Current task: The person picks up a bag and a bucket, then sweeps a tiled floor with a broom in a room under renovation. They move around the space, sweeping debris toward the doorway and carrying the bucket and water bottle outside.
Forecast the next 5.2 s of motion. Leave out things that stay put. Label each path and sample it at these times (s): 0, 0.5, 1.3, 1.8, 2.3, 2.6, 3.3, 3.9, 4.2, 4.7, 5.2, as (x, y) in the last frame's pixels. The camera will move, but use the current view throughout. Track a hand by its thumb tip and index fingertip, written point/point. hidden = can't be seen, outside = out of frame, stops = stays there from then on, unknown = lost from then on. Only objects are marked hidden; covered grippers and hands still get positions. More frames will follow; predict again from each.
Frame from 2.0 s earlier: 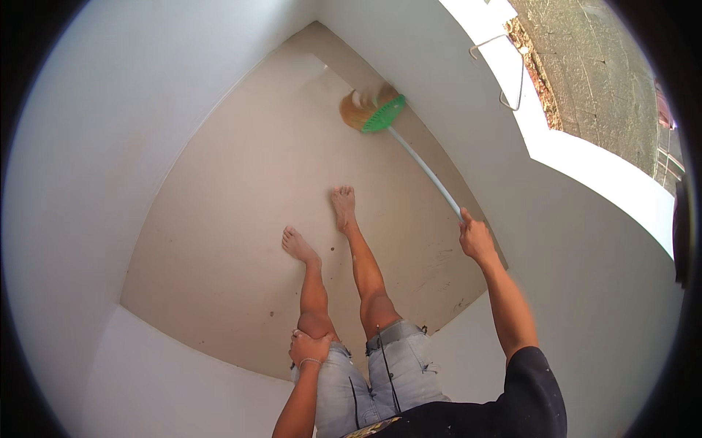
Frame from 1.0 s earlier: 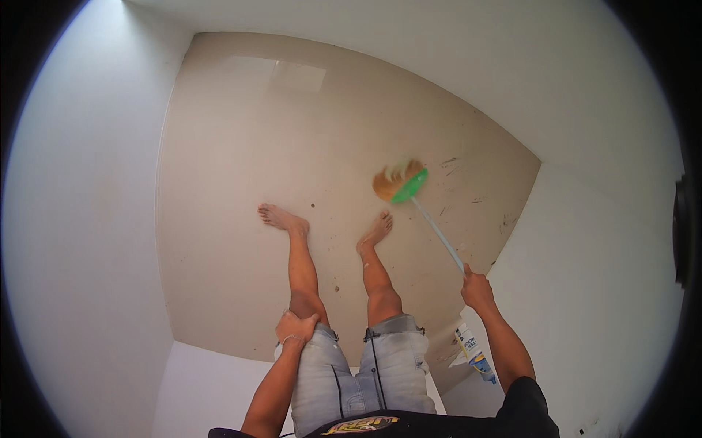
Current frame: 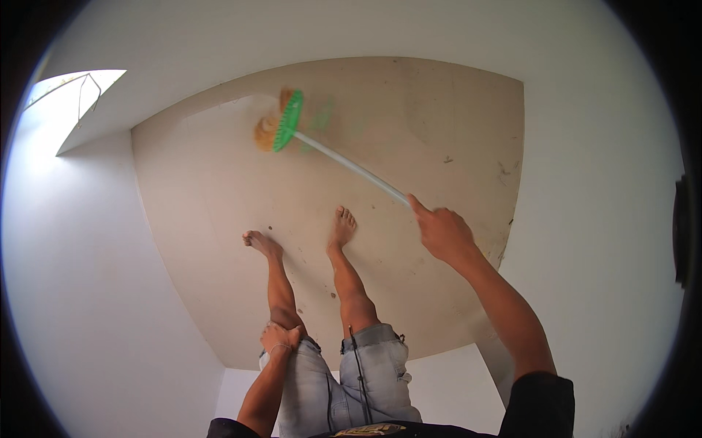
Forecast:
green broom with pale handle: (327, 152) (451, 119) (464, 247) (451, 114) (543, 205) (533, 119) (514, 150) (501, 131) (479, 158) (472, 156) (475, 265)
left hand: (298, 328)/(273, 327) (299, 329)/(274, 328) (350, 330)/(318, 306) (357, 309)/(326, 279) (353, 308)/(324, 281) (344, 308)/(318, 284) (341, 301)/(315, 274) (348, 299)/(321, 275) (343, 297)/(316, 274) (336, 298)/(309, 276) (349, 297)/(320, 288)
right hand: (422, 221)/(413, 198) (493, 182)/(491, 170) (487, 307)/(490, 293) (499, 179)/(494, 168) (557, 268)/(557, 259) (548, 168)/(545, 169) (525, 218)/(526, 210) (504, 202)/(506, 189) (492, 228)/(494, 216) (497, 246)/(499, 233) (499, 318)/(500, 309)

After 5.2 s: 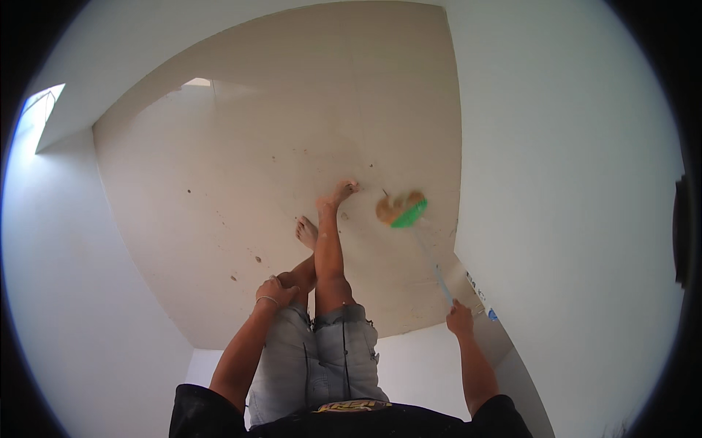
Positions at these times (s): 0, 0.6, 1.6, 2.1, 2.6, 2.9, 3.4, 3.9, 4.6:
green broom with pale handle: (430, 252) (356, 94) (414, 21) (413, 256) (395, 180) (388, 199) (377, 198) (316, 115) (288, 135)
left hand: (296, 288)/(273, 279) (297, 289)/(278, 285) (301, 307)/(280, 296) (295, 303)/(276, 287) (290, 303)/(273, 286) (290, 302)/(273, 286) (291, 302)/(274, 285) (290, 301)/(272, 285) (295, 299)/(278, 286)
right hand: (451, 308)/(453, 298) (391, 159)/(394, 151) (441, 54)/(441, 49) (434, 324)/(439, 311) (404, 265)/(412, 249) (394, 279)/(403, 263) (384, 282)/(392, 266) (355, 179)/(357, 167) (343, 223)/(349, 208)

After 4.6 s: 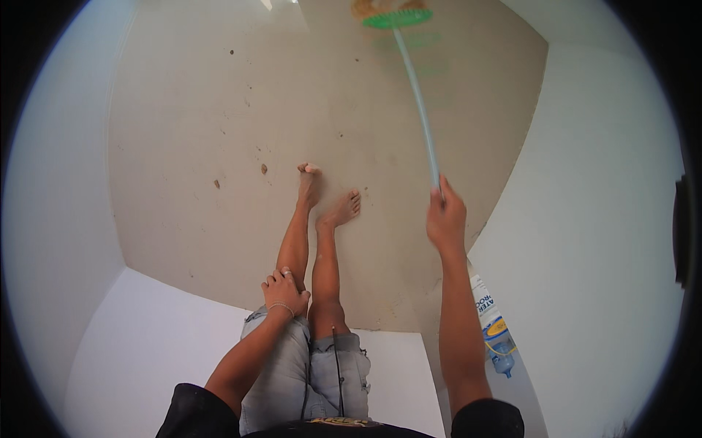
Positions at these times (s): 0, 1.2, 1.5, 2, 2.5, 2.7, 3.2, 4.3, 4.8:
green broom with pale handle: (412, 77) outside (356, 139) (203, 5) (332, 243) (324, 208) (323, 116) (192, 146) (110, 146)
left hand: (303, 293)/(283, 271) (281, 299)/(263, 282) (286, 291)/(273, 273) (284, 289)/(275, 276) (284, 288)/(276, 273) (281, 286)/(273, 271) (280, 287)/(272, 274) (287, 287)/(285, 286) (256, 314)/(258, 311)
right hand: (435, 195)/(439, 183) (285, 21)/(291, 12) (402, 246)/(403, 221) (261, 43)/(267, 31) (368, 327)/(371, 309) (362, 334)/(367, 312) (378, 214)/(380, 194) (235, 215)/(239, 199) (146, 176)/(151, 164)

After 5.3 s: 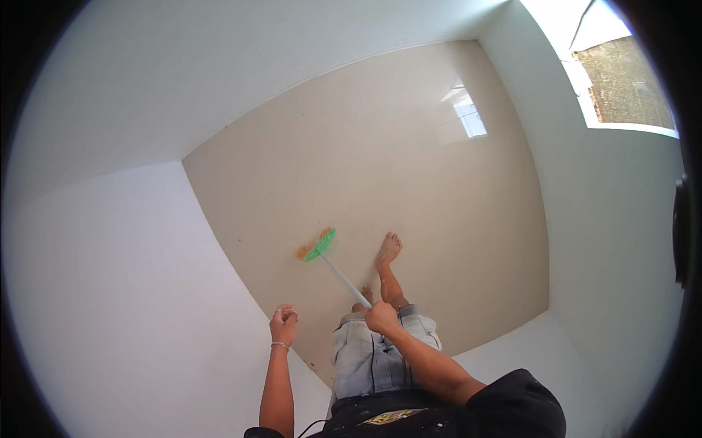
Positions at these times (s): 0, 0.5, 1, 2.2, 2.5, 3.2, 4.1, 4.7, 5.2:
green broom with pale handle: (338, 273) (495, 98) (326, 164) (350, 82) (294, 98) (261, 237) (233, 130) (201, 183) (215, 206)
left hand: (298, 313)/(294, 308) (303, 300)/(302, 296) (277, 256)/(277, 253) (375, 269)/(366, 270) (375, 272)/(368, 272) (371, 258)/(367, 260) (338, 256)/(337, 258) (326, 240)/(326, 245) (320, 244)/(322, 247)
right hand: (371, 306)/(378, 305) (494, 142)/(499, 143) (347, 199)/(349, 199) (362, 122)/(369, 120) (331, 128)/(335, 119) (291, 241)/(295, 232) (256, 125)/(261, 118) (214, 166)/(215, 158) (220, 182)/(226, 176)

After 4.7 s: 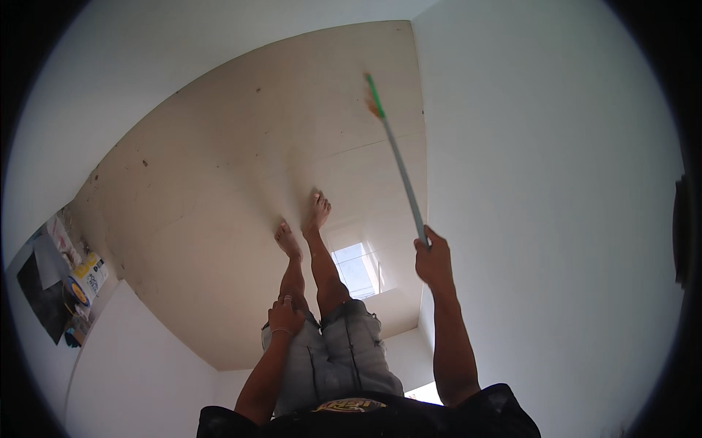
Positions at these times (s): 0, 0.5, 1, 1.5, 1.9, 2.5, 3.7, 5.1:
green broom with pale handle: (398, 159) (352, 157) (227, 189) (411, 84) (341, 78) (294, 53) (191, 151) (212, 265)
left hand: (297, 311)/(285, 296) (292, 305)/(283, 292) (293, 299)/(284, 290) (289, 296)/(283, 289) (288, 287)/(281, 283) (308, 254)/(298, 248) (266, 212)/(274, 211) (276, 214)/(284, 214)
right hand: (414, 238)/(420, 225) (391, 239)/(392, 231) (249, 242)/(255, 238) (413, 128)/(415, 136) (417, 165)/(419, 154) (375, 76)/(374, 76) (196, 141)/(189, 138) (173, 242)/(169, 228)

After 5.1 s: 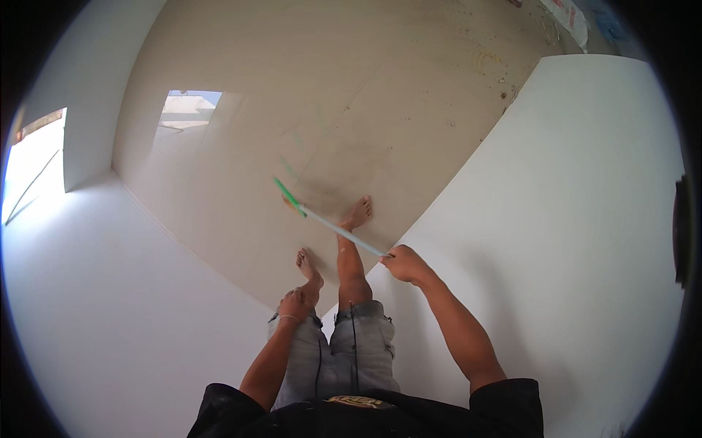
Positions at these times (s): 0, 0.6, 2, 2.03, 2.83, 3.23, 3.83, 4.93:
green broom with pale handle: (329, 224) (441, 126) (311, 142) (333, 136) (239, 144) (487, 23) (246, 17) outside
left hand: (306, 298)/(301, 295) (310, 291)/(305, 286) (309, 287)/(306, 282) (309, 287)/(306, 282) (334, 278)/(328, 273) (322, 246)/(318, 243) (316, 175)/(309, 175) (319, 85)/(311, 93)
right hand: (383, 258)/(391, 265) (479, 175)/(490, 181) (363, 156)/(368, 158) (393, 145)/(399, 148) (291, 134)/(295, 131) (529, 52)/(523, 52) (321, 1)/(321, 8) (544, 1)/(539, 8)

